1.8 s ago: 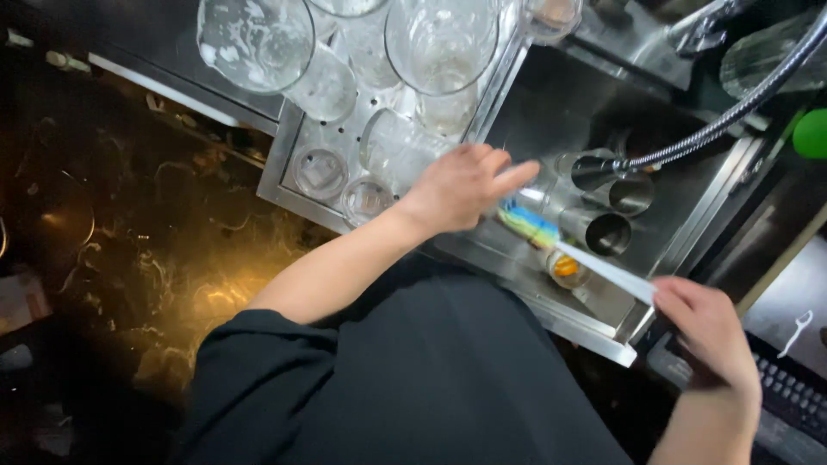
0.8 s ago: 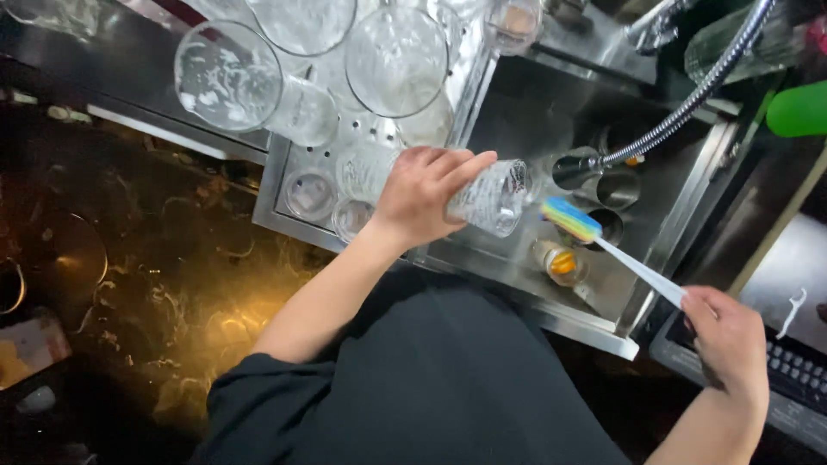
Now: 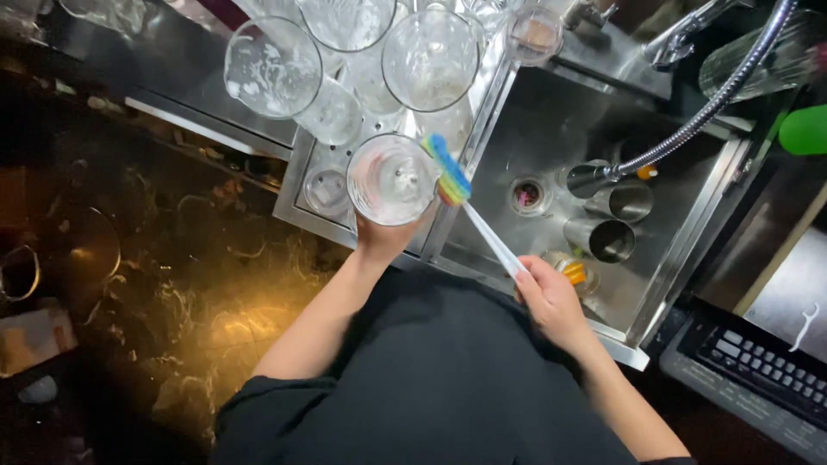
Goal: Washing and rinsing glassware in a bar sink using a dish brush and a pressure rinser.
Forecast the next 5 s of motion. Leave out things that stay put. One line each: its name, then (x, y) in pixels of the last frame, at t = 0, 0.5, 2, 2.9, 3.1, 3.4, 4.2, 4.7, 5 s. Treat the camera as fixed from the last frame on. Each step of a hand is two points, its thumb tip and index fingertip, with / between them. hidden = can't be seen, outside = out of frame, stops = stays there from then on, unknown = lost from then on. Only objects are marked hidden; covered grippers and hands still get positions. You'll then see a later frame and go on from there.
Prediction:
rainbow sponge brush with white handle: (469, 209) (465, 207) (474, 229) (476, 225) (472, 221) (472, 215) (471, 216) (476, 215) (476, 209)
left hand: (429, 190)/(386, 154) (416, 197)/(369, 187) (439, 215)/(375, 146) (440, 199)/(375, 154) (442, 208)/(381, 160) (444, 205)/(385, 148) (443, 190)/(364, 142) (432, 187)/(377, 156) (428, 197)/(392, 119)
right hand: (519, 272)/(506, 270) (512, 267)/(500, 266) (511, 289)/(514, 301) (509, 286)/(517, 300) (510, 289)/(519, 304) (507, 281)/(509, 299) (499, 280)/(505, 300) (498, 283)/(494, 299) (497, 275)/(496, 294)

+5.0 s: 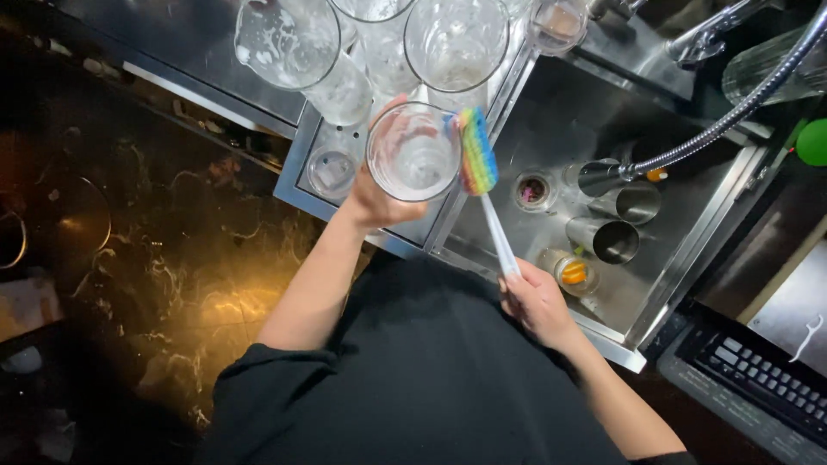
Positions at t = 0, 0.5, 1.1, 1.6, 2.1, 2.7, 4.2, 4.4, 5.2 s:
rainbow sponge brush with white handle: (487, 203) (480, 209) (491, 215) (509, 225) (570, 198) (551, 194) (518, 169) (535, 168) (556, 178)
tall clear glass pitcher: (415, 152) (412, 162) (409, 157) (412, 156) (413, 140) (407, 126) (392, 96) stops
left hand: (442, 186)/(413, 101) (451, 188)/(393, 140) (458, 175)/(385, 126) (458, 175)/(404, 132) (459, 173)/(405, 130) (457, 168)/(393, 133) (411, 155)/(379, 125) (387, 194)/(355, 150) (403, 231)/(405, 185)
right hand: (504, 272)/(501, 290) (504, 273)/(503, 289) (515, 277)/(513, 291) (525, 284)/(524, 298) (565, 267)/(554, 277) (552, 257)/(540, 270) (524, 239)/(517, 252) (533, 238)/(527, 250) (552, 247)/(544, 258)

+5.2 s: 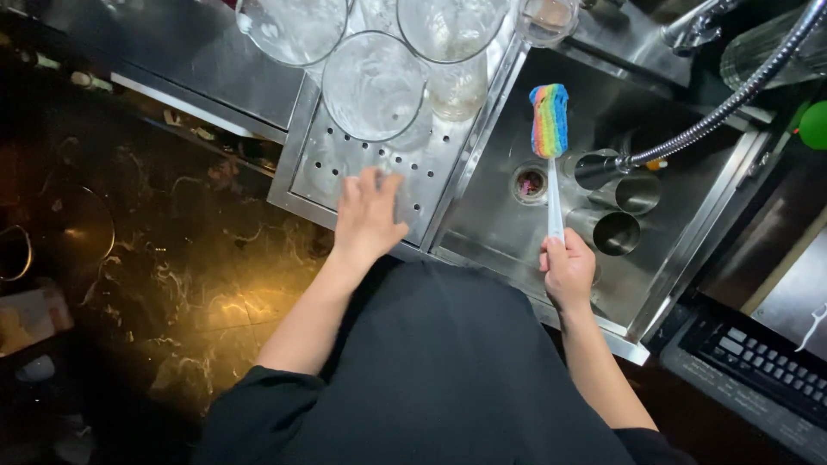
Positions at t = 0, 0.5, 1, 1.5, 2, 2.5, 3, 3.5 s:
rainbow sponge brush with white handle: (552, 165) (541, 185) (580, 169) (603, 186) (604, 173) (541, 197) (525, 208) (530, 195)
left hand: (398, 227)/(397, 180) (427, 215)/(429, 184) (488, 180)/(524, 145) (568, 4)/outside (541, 31)/outside (342, 158)/(347, 159) unknown
right hand: (550, 236)/(542, 248) (540, 251)/(531, 261) (570, 242)/(559, 256) (590, 259)/(574, 271) (591, 250)/(574, 259) (539, 253)/(532, 263) (530, 260)/(524, 265) (538, 255)/(528, 261)

